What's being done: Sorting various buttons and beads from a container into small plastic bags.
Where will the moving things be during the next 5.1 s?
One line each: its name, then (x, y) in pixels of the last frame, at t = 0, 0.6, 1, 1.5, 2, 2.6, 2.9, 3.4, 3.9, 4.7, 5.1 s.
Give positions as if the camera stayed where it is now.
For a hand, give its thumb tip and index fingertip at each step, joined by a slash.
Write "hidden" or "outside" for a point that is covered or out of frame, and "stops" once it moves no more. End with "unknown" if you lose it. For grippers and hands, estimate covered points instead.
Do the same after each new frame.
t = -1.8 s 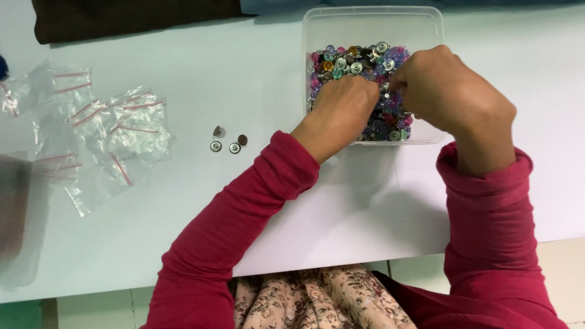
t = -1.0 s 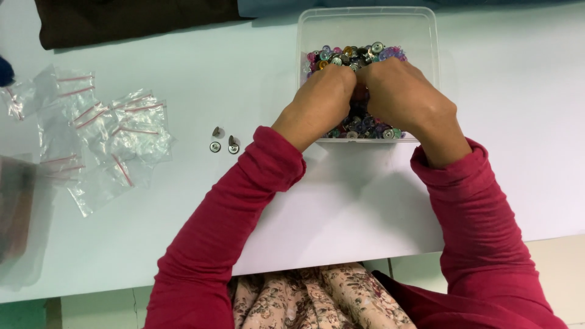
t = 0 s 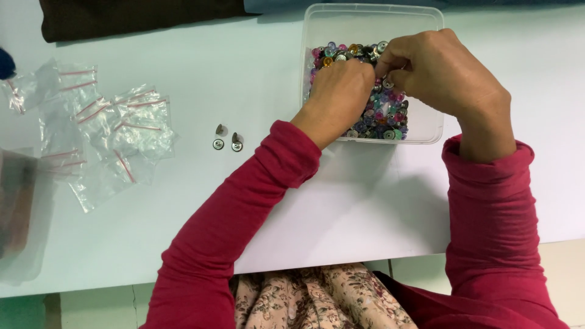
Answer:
bronze metal button: hidden hidden hidden (350, 101) (231, 164) (231, 155) stops
round metal button: (388, 83) (387, 85) (390, 85) (360, 94) hidden hidden hidden hidden hidden hidden hidden
bronze metal button: hidden hidden hidden hidden hidden hidden hidden hidden hidden (354, 111) (252, 159)
bronze metal button: hidden hidden hidden hidden hidden hidden hidden hidden hidden (364, 114) (286, 164)
left hand: (343, 89)/(355, 96) (350, 87)/(358, 95) (345, 90)/(357, 100) (345, 105)/(350, 104) (223, 168)/(227, 160) (218, 139)/(223, 136) (333, 97)/(341, 95) (352, 77)/(358, 91) (347, 81)/(356, 90) (346, 119)/(358, 107) (249, 165)/(255, 155)
right hand: (407, 76)/(381, 78) (404, 77)/(384, 81) (407, 73)/(386, 78) (372, 89)/(359, 92) (256, 165)/(243, 167) (255, 163)/(240, 168) (399, 72)/(376, 72) (419, 82)/(413, 78) (384, 97)/(403, 99) (369, 121)/(367, 106) (288, 167)/(288, 154)

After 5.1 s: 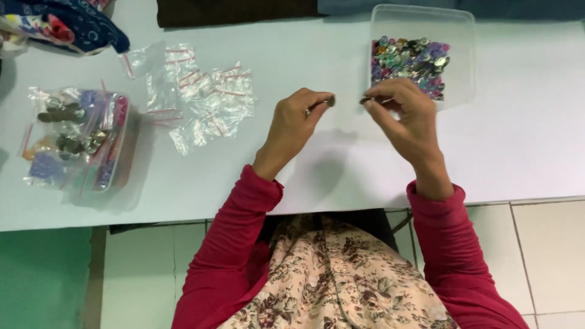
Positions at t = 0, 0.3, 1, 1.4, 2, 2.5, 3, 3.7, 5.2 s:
bronze metal button: (365, 100) (317, 103) hidden hidden hidden hidden hidden hidden hidden
left hand: (328, 105)/(334, 97) (292, 113)/(296, 106) (306, 119)/(306, 95) (298, 120)/(302, 94) (298, 119)/(300, 94) (297, 105)/(296, 88) (401, 56)/(404, 60) (389, 67)/(391, 64) (294, 118)/(292, 108)
right hand: (366, 102)/(368, 91) (323, 104)/(322, 97) (317, 104)/(315, 94) (319, 90)/(313, 85) (313, 94)/(309, 89) (330, 89)/(324, 83) (431, 69)/(419, 65) (428, 83)/(417, 83) (317, 108)/(305, 102)

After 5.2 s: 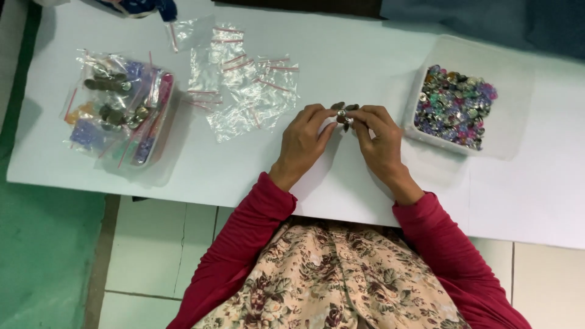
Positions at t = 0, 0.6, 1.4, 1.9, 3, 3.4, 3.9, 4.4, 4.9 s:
small clear zip bag with red strip: (236, 121) (224, 119) (284, 143) (346, 123) (343, 122) (334, 129) (319, 106) (328, 116) (329, 116)
left hand: (335, 124)/(334, 113) (211, 144)/(211, 135) (285, 132)/(290, 132) (342, 121)/(342, 118) (345, 125)/(345, 122) (356, 147)/(353, 103) (339, 123)/(332, 81) (345, 133)/(342, 94) (346, 134)/(344, 98)
right hand: (358, 118)/(349, 111) (248, 132)/(239, 123) (297, 142)/(292, 144) (356, 121)/(359, 111) (351, 135)/(356, 124) (351, 139)/(345, 137) (369, 106)/(361, 94) (360, 109)/(356, 104) (363, 108)/(356, 101)

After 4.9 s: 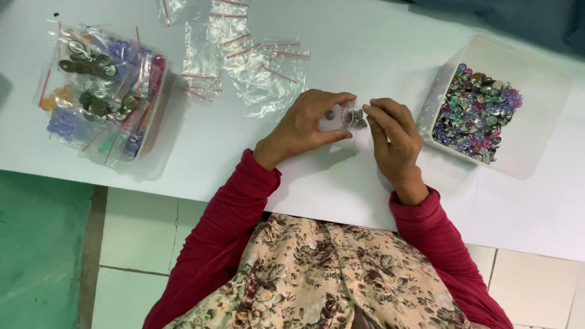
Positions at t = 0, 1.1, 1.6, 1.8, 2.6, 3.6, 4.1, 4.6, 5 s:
small clear zip bag with red strip: (335, 118) (330, 116) (326, 101) (325, 103) (334, 117) (334, 118) (318, 97) (328, 110) (331, 112)
left hand: (351, 138)/(352, 99) (346, 134)/(347, 100) (343, 119)/(340, 77) (343, 121)/(339, 79) (349, 137)/(349, 100) (348, 136)/(349, 101) (336, 109)/(326, 70) (347, 125)/(342, 87) (348, 126)/(345, 89)
right hand: (372, 113)/(366, 105) (359, 110)/(355, 101) (363, 123)/(360, 109) (363, 125)/(358, 111) (372, 112)/(364, 109) (371, 107)/(367, 103) (349, 131)/(348, 112) (357, 126)/(352, 123) (360, 123)/(358, 117)

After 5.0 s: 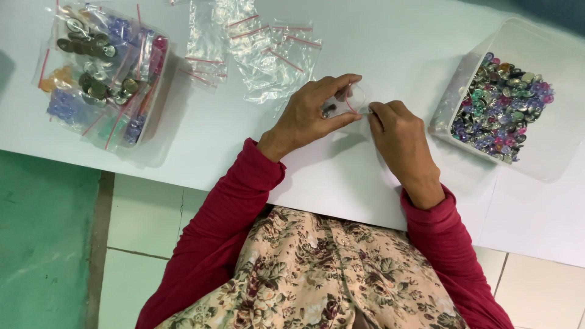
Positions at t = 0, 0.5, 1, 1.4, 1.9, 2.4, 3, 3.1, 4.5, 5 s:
small clear zip bag with red strip: (343, 102) (344, 104) (348, 121) (357, 107) (371, 98) (377, 94) (376, 99) (375, 93) (365, 83) (373, 85)
bronze metal button: (370, 111) (382, 104) hidden hidden hidden hidden hidden hidden hidden hidden
left hand: (360, 119)/(359, 77) (361, 122)/(361, 81) (362, 124)/(375, 84) (350, 98)/(376, 91) (343, 85)/(362, 68) (360, 100)/(360, 69) (362, 101)/(361, 99) (361, 98)/(361, 95) (359, 87)/(360, 91) (362, 90)/(364, 93)
right hand: (373, 115)/(372, 109) (388, 105)/(382, 94) (390, 106)/(394, 68) (357, 112)/(365, 77) (371, 105)/(374, 92) (374, 100)/(372, 102) (365, 104)/(372, 109) (367, 97)/(374, 105) (374, 92)/(371, 101) (376, 93)/(376, 104)

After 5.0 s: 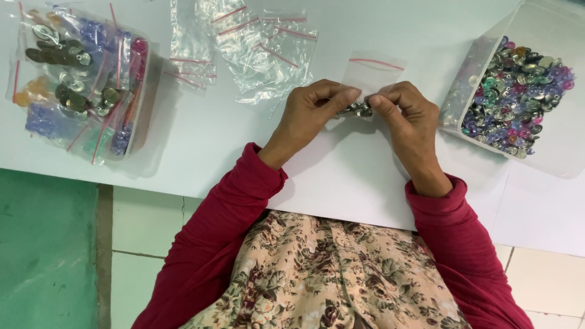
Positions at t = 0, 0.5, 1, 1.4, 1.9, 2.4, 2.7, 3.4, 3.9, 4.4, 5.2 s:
small clear zip bag with red strip: (368, 88) (375, 93) (368, 98) (372, 102) (377, 109) (374, 99) (372, 94) (356, 104) (359, 103) (361, 101) (364, 106)
left hand: (356, 95)/(359, 96) (360, 102)/(363, 107) (365, 113)/(365, 112) (369, 122)/(361, 126) (371, 128)/(362, 131) (367, 115)/(365, 117) (365, 109)/(367, 106) (358, 106)/(358, 98) (353, 98)/(352, 90) (345, 93)/(344, 88) (349, 97)/(347, 97)
right hand: (372, 95)/(372, 107) (362, 102)/(363, 102) (366, 102)/(363, 103) (375, 98)/(373, 98) (361, 110)/(361, 108) (375, 102)/(376, 99) (370, 101)/(372, 102) (353, 113)/(356, 112) (366, 106)/(368, 101) (389, 89)/(388, 87) (391, 95)/(390, 93)

